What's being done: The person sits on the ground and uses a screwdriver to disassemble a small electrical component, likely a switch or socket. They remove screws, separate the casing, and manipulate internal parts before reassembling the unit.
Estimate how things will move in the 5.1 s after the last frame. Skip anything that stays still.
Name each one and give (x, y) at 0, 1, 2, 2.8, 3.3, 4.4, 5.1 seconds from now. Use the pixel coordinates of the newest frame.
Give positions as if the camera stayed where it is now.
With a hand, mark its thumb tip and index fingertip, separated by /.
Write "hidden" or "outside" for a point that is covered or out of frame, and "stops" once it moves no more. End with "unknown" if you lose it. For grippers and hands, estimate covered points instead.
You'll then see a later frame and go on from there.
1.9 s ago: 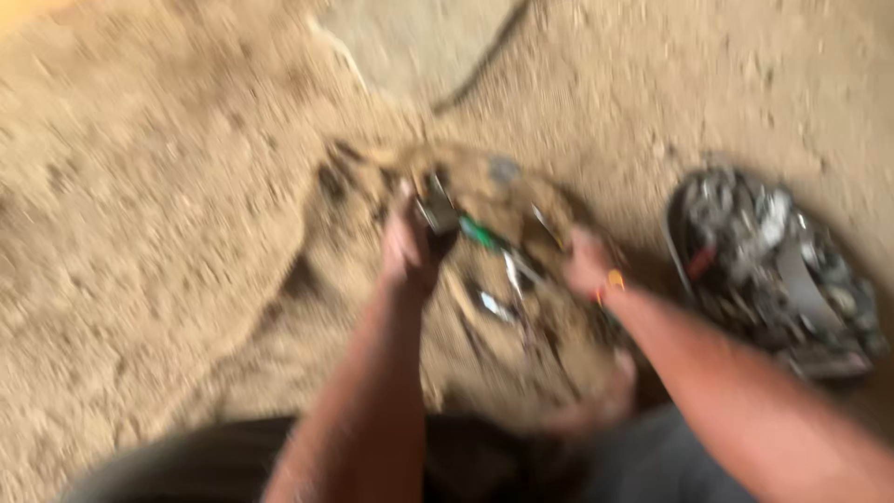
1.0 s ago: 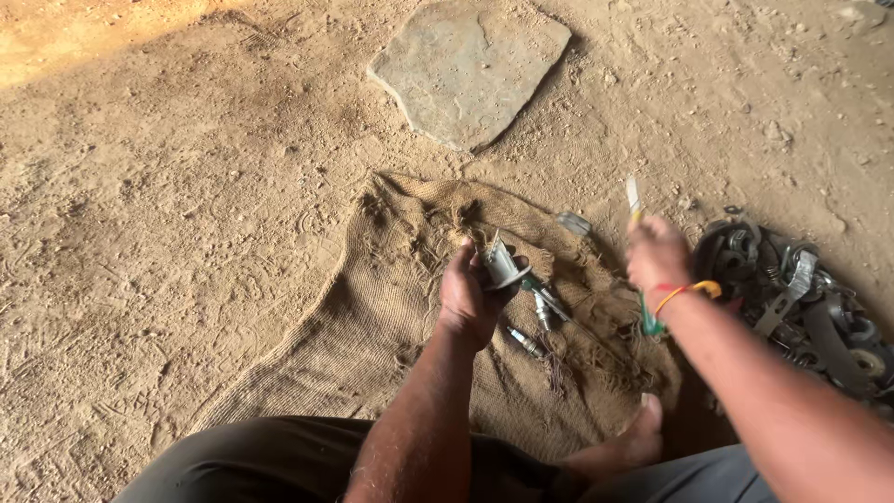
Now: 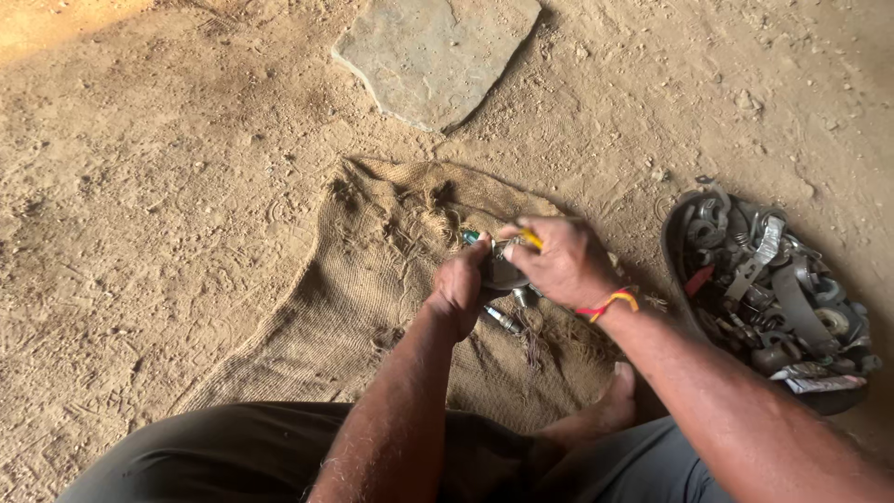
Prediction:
metal fuel level sender with float arm: (500, 267) (483, 243) (501, 254) (495, 246) (484, 247) (469, 240) (484, 242)
screwdriver with yellow shaft and green handle: (532, 239) (552, 223) (538, 249) (572, 245) (574, 255) stops
left hand: (479, 240)/(503, 258) (455, 224)/(483, 233) (476, 215)/(519, 249) (469, 231)/(512, 233) (474, 228)/(496, 224) (476, 229)/(485, 225) (465, 218)/(502, 229)
right hand: (516, 246)/(510, 239) (533, 220)/(531, 239) (508, 264)/(500, 254) (536, 251)/(544, 269) (540, 251)/(547, 257) (534, 254)/(551, 267) (540, 251)/(538, 250)

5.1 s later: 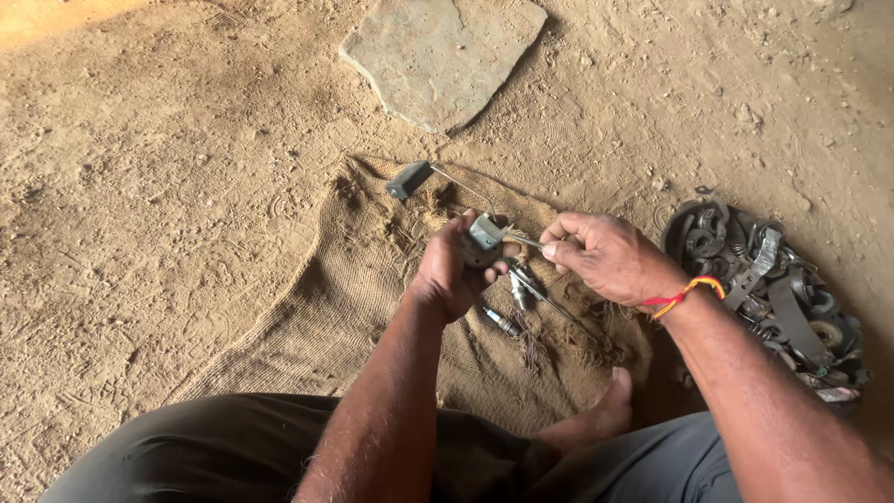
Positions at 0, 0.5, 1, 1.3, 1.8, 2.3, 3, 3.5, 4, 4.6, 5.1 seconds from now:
metal fuel level sender with float arm: (483, 239) (476, 234) (475, 230) (478, 230) (479, 238) (481, 237) (480, 247) (480, 252) (482, 262) (486, 262) (484, 219)
screwdriver with yellow shaft and green handle: (580, 256) (575, 239) (575, 248) (578, 253) (575, 255) (568, 254) (564, 252) (561, 255) (562, 261) stops
left hand: (465, 215)/(502, 226) (451, 217)/(485, 219) (447, 217)/(475, 210) (459, 215)/(476, 209) (462, 223)/(480, 223) (460, 221)/(481, 217) (462, 225)/(490, 223) (466, 232)/(498, 235) (475, 243)/(502, 248) (476, 241)/(496, 241) (500, 218)/(491, 194)
right hand: (540, 248)/(538, 248) (543, 234)/(548, 231) (543, 237)/(546, 241) (543, 242)/(548, 251) (535, 242)/(541, 243) (531, 238)/(539, 247) (532, 246)/(540, 245) (530, 257)/(536, 253) (533, 264)/(540, 259) (533, 269)/(545, 269) (525, 235)/(517, 240)

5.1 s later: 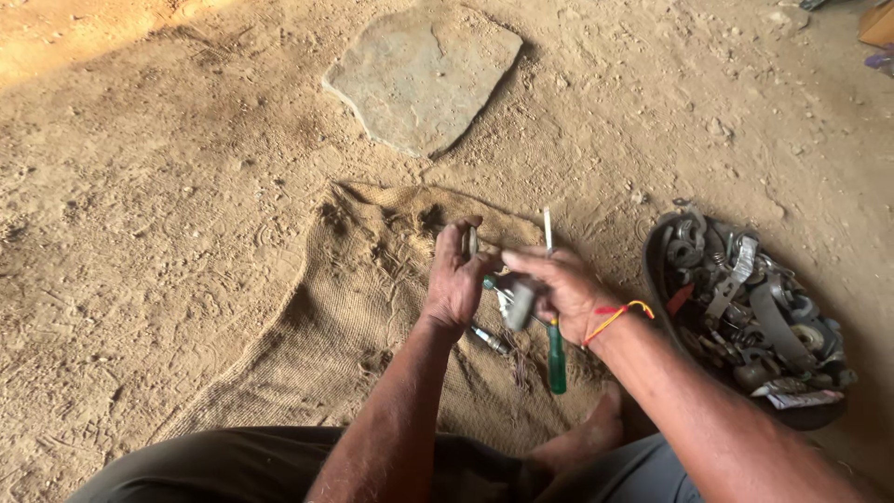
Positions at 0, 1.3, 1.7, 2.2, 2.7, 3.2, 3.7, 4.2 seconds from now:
metal fuel level sender with float arm: (472, 245) (526, 298) (482, 261) (449, 257) (445, 253) (435, 237) (437, 241) (443, 242)
screwdriver with yellow shaft and green handle: (552, 286) (572, 261) (648, 207) (520, 363) (529, 262) (482, 300) (485, 292) (488, 289)
left hand: (487, 243)/(478, 220) (515, 300)/(534, 285) (461, 243)/(476, 241) (439, 259)/(440, 252) (429, 260)/(433, 248) (422, 246)/(425, 232) (436, 254)/(430, 235) (441, 253)/(436, 244)
right hand: (512, 259)/(505, 264) (545, 278)/(541, 266) (626, 174)/(599, 183) (501, 330)/(505, 344) (511, 284)/(502, 294) (488, 338)/(475, 307) (499, 319)/(488, 284) (501, 307)/(487, 275)

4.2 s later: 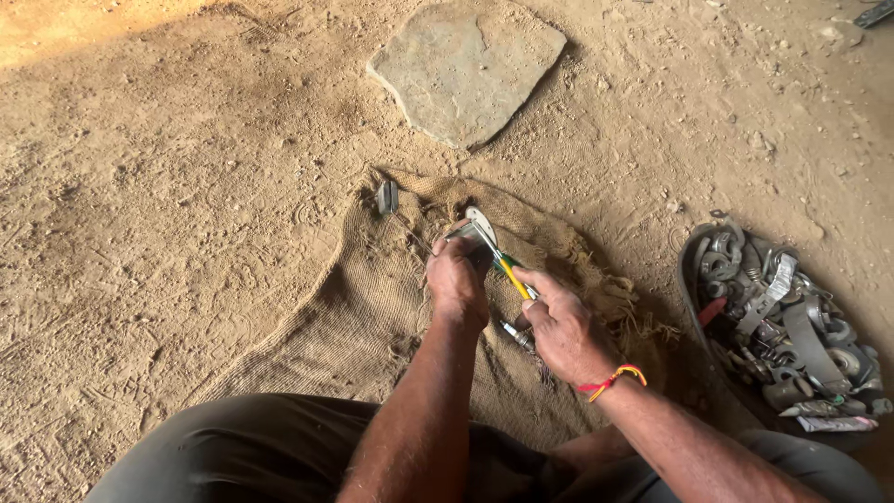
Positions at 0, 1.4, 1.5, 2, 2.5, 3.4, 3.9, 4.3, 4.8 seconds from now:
metal fuel level sender with float arm: (472, 232) (487, 234) (473, 229) (469, 226) (473, 230) (524, 254) (533, 257) (529, 256) (495, 263)
screwdriver with yellow shaft and green handle: (517, 282) (519, 271) (517, 277) (512, 277) (516, 278) (574, 233) (574, 250) (573, 257) (578, 259)
left hand: (469, 244)/(465, 234) (472, 233)/(482, 225) (448, 230)/(464, 223) (450, 237)/(456, 233) (452, 235)/(466, 231) (504, 250)/(522, 248) (509, 251)/(514, 254) (531, 269)/(506, 250) (494, 274)/(473, 249)
right hand: (529, 301)/(517, 268) (531, 292)/(522, 261) (530, 299)/(520, 268) (528, 302)/(517, 271) (529, 303)/(516, 271) (560, 260)/(566, 233) (554, 267)/(557, 260) (549, 273)/(553, 264) (553, 281)/(554, 265)

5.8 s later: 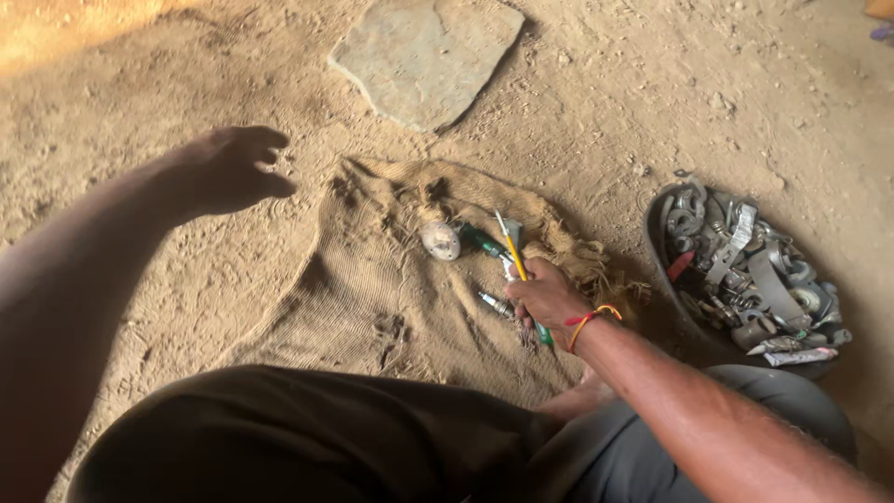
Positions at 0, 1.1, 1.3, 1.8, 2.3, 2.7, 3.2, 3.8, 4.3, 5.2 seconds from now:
screwdriver with yellow shaft and green handle: (517, 258) (705, 328) (706, 377) (692, 348) (449, 62) (485, 208) (558, 240) (572, 213) (573, 219) (542, 248)
left hand: (292, 192)/(286, 145) (279, 352)/(274, 317) (290, 355)/(283, 321) (299, 364)/(290, 333) (160, 456)/(144, 428) outside outside outside outside (418, 198)/(386, 204)
right hand: (505, 290)/(507, 280) (732, 367)/(734, 343) (720, 404)/(730, 391) (681, 362)/(706, 365) (414, 86)/(434, 75) (487, 225)/(518, 221) (553, 252)/(568, 243) (569, 241)/(569, 220) (569, 243)/(583, 231) (547, 263)/(567, 269)

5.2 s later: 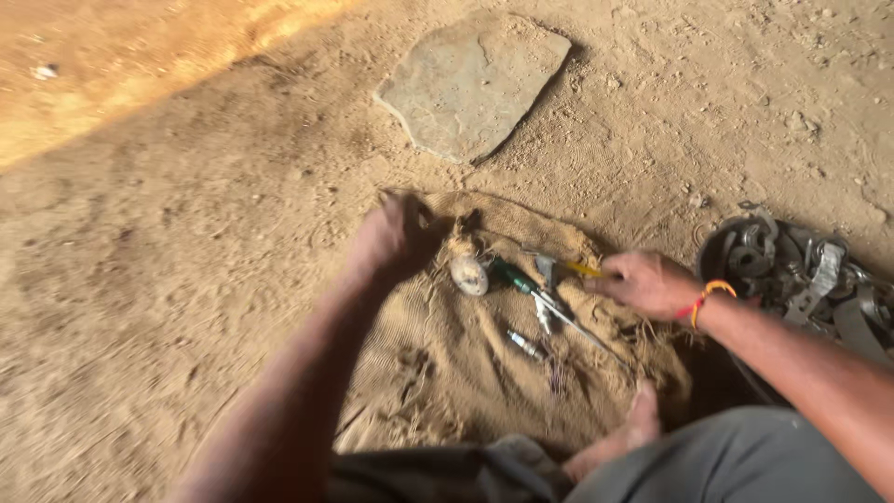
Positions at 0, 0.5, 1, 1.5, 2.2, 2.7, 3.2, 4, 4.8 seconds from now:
metal fuel level sender with float arm: (469, 275) (463, 248) (463, 270) (468, 261) (450, 268) (467, 282) (445, 240) (518, 223) (528, 221)
screwdriver with yellow shaft and green handle: (585, 271) (556, 260) (551, 272) (545, 273) (549, 283) (552, 279) (567, 223) (542, 188) (552, 183)
left hand: (457, 219)/(430, 224) (484, 266)/(435, 244) (471, 288)/(457, 273) (472, 279)/(463, 243) (440, 266)/(430, 247) (478, 281)/(442, 281) (436, 247)/(451, 270) (519, 255)/(511, 216) (528, 261)/(500, 201)
right hand: (589, 286)/(612, 294) (557, 275)/(584, 279) (562, 288)/(568, 279) (561, 286)/(552, 270) (576, 305)/(559, 294) (576, 295)/(559, 278) (573, 248)/(572, 239) (544, 221)/(547, 210) (558, 211)/(553, 207)

